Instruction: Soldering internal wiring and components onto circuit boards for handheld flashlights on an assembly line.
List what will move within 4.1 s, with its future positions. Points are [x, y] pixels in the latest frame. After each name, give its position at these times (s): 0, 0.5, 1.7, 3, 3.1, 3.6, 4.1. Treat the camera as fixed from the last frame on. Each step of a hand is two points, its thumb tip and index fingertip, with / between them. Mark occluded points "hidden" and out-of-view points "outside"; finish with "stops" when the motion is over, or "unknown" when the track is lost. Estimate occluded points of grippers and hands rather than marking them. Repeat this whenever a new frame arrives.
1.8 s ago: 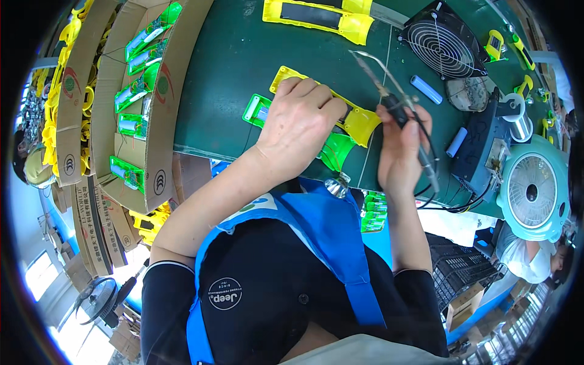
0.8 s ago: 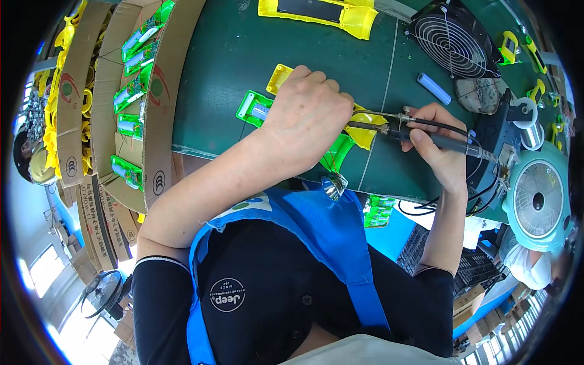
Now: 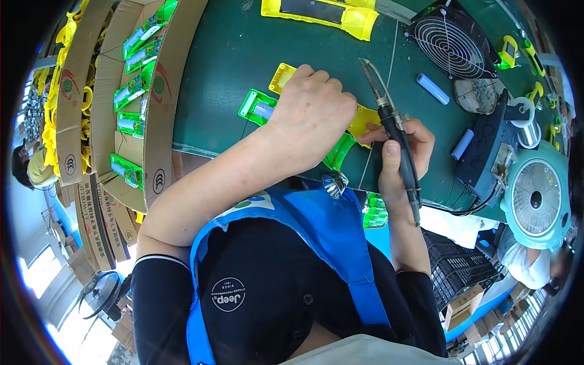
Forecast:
soldering iron: [391, 123] [407, 122] [391, 150] [408, 144] [425, 124] [383, 42] [415, 96]
yellow flashlight shell: [338, 106] [336, 107] [327, 99] [327, 99] [339, 103] [310, 116] outside
green flashlight body with circuit board: [319, 139] [319, 139] [319, 139] [319, 139] [319, 139] [314, 144] outside
yellow flashlight shell: [317, 10] [317, 10] [317, 10] [317, 10] [317, 10] [306, 8] [344, 65]
left hand: [329, 114]/[333, 108] [328, 97]/[307, 87] [302, 143]/[305, 140] [303, 139]/[307, 136] [313, 115]/[315, 104] [268, 140]/[279, 111] outside
right hand: [386, 142]/[400, 124] [411, 142]/[419, 123] [409, 145]/[401, 138] [428, 150]/[420, 133] [440, 141]/[439, 119] [363, 38]/[381, 21] [402, 96]/[417, 83]

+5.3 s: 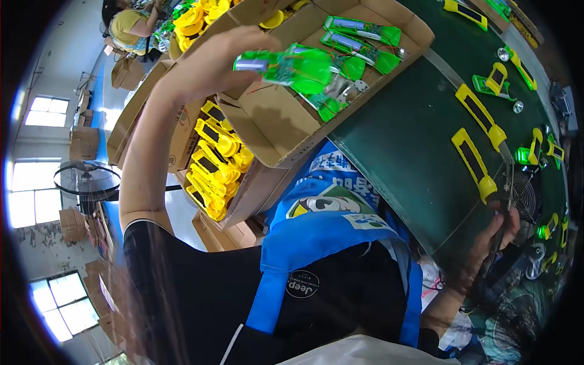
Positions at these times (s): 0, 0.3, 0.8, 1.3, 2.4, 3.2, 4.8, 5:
soldering iron: [505, 208] [504, 246] [463, 246] [460, 244] [457, 240] [454, 239] [480, 196] [476, 209]
yellow flashlight shell: [473, 162] [473, 162] [473, 162] [473, 162] [473, 162] [473, 162] [465, 174] [458, 189]
green flashlight body with circuit board: [283, 68] [429, 187] [436, 191] [437, 191] hidden [438, 191] [426, 189] [426, 189]
left hand: [255, 74]/[276, 50] [403, 172]/[425, 164] [429, 201]/[439, 198] [429, 191]/[433, 189] unknown
right hand: [500, 216]/[510, 207] [499, 262]/[505, 250] [470, 253]/[470, 243] [468, 248]/[467, 243] [463, 246]/[464, 243] [461, 246]/[462, 242] [472, 194]/[484, 190] [470, 216]/[481, 211]

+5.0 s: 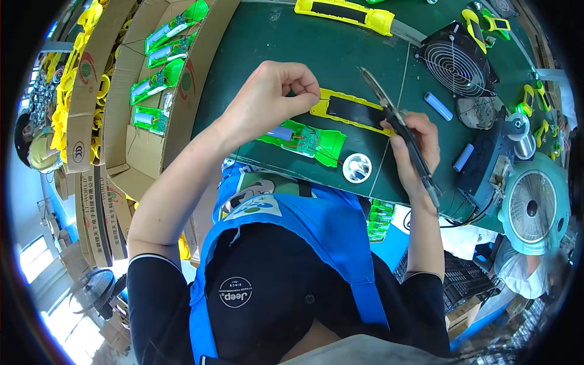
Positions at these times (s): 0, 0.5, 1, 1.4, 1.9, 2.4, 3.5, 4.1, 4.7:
soldering iron: [396, 121] [395, 126] [404, 129] [411, 131] [409, 129] [432, 111] [399, 147] [415, 154] [382, 128]
yellow flashlight shell: [354, 112] [353, 113] [353, 114] [355, 115] [358, 115] [359, 114] [339, 125] [336, 122] [334, 120]
green flashlight body with circuit board: [301, 139] [301, 139] [301, 139] [301, 139] [301, 139] [303, 141] [316, 151] stops
left hand: [313, 103]/[313, 98] [319, 102]/[320, 100] [322, 101]/[321, 100] [323, 101]/[321, 101] [323, 99]/[322, 99] [315, 139]/[322, 132] [326, 126]/[331, 123] [329, 127]/[331, 124] [331, 128]/[328, 125]
right hand: [392, 133]/[405, 120] [404, 119]/[402, 116] unknown

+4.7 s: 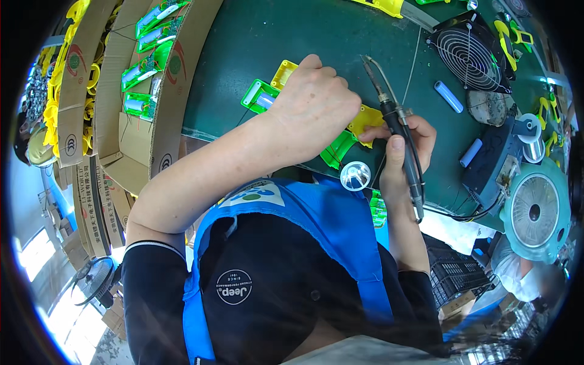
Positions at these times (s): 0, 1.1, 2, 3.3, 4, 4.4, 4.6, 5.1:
soldering iron: [391, 115] [401, 148] [385, 158] [426, 58] [435, 100] [412, 74] [436, 71] [482, 186]
yellow flashlight shell: [339, 103] [329, 97] [329, 97] [279, 16] outside outside outside hidden
green flashlight body with circuit board: [319, 135] [319, 135] [319, 135] [290, 47] outside stops
yellow flashlight shell: [381, 4] [381, 4] [381, 4] [379, 36] [374, 57] [354, 44] stops
green flashlight body with circuit board: [145, 69] [145, 69] [145, 69] [145, 69] [145, 69] [158, 62] [129, 56] [322, 108]
left hand: [336, 112]/[333, 108] [302, 135]/[302, 134] [302, 130]/[300, 131] [233, 66]/[229, 22] outside [144, 82]/[145, 58] [121, 78]/[116, 56] [291, 117]/[307, 88]
right hand: [394, 137]/[404, 119] [414, 148]/[409, 138] [393, 161]/[396, 146] [414, 51]/[425, 38] [426, 99]/[439, 86] [400, 67]/[414, 50] [427, 74]/[438, 55] [477, 208]/[489, 187]

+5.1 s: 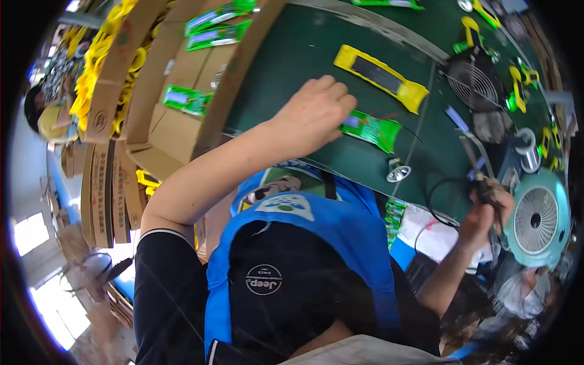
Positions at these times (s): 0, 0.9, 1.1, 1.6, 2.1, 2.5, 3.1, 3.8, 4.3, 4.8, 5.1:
soldering iron: [487, 192] [425, 179] [418, 178] [414, 179] [426, 178] [510, 177] [439, 90] [440, 140] [432, 139] [424, 138] [423, 138]
yellow flashlight shell: [380, 76] [380, 76] [380, 76] [380, 76] [380, 76] [380, 76] [386, 79] [397, 120] [396, 127] stops
green flashlight body with circuit board: [360, 126] [370, 134] [367, 135] [368, 135] [367, 135] [368, 136] [347, 133] stops
left hand: [334, 131]/[351, 108] [367, 133]/[369, 127] [361, 135]/[363, 129] [362, 134]/[361, 131] [361, 132]/[359, 131] [361, 133]/[359, 131] [365, 135]/[376, 121] [364, 89]/[364, 85] [373, 98]/[372, 94] [370, 101]/[373, 96] [369, 101]/[372, 97]
right hand: [485, 209]/[493, 193] [439, 187]/[435, 178] [429, 182]/[428, 176] [422, 180]/[422, 176] [435, 181]/[434, 176] [506, 190]/[519, 180] [431, 98]/[445, 87] [440, 145]/[448, 140] unknown

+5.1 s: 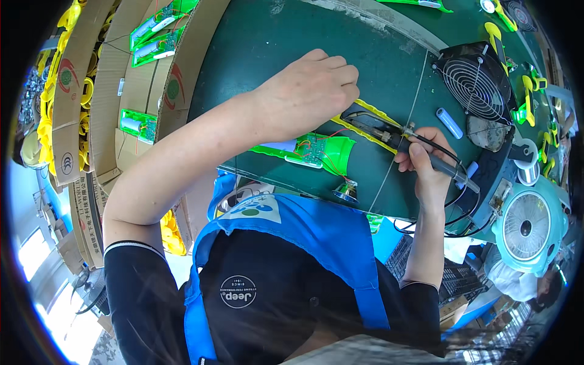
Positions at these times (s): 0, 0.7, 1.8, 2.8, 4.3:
soldering iron: [402, 144] [415, 147] [405, 122] [418, 160] [410, 149]
yellow flashlight shell: [370, 126] [368, 125] [357, 115] [356, 124] [357, 122]
left hand: [334, 104]/[338, 99] [338, 102]/[338, 98] [358, 147]/[365, 144] [347, 128]/[353, 126] [349, 125]/[352, 123]
right hand: [411, 142]/[411, 138] [427, 149]/[426, 141] [415, 136]/[415, 124] [429, 159]/[428, 153] [408, 168]/[419, 152]

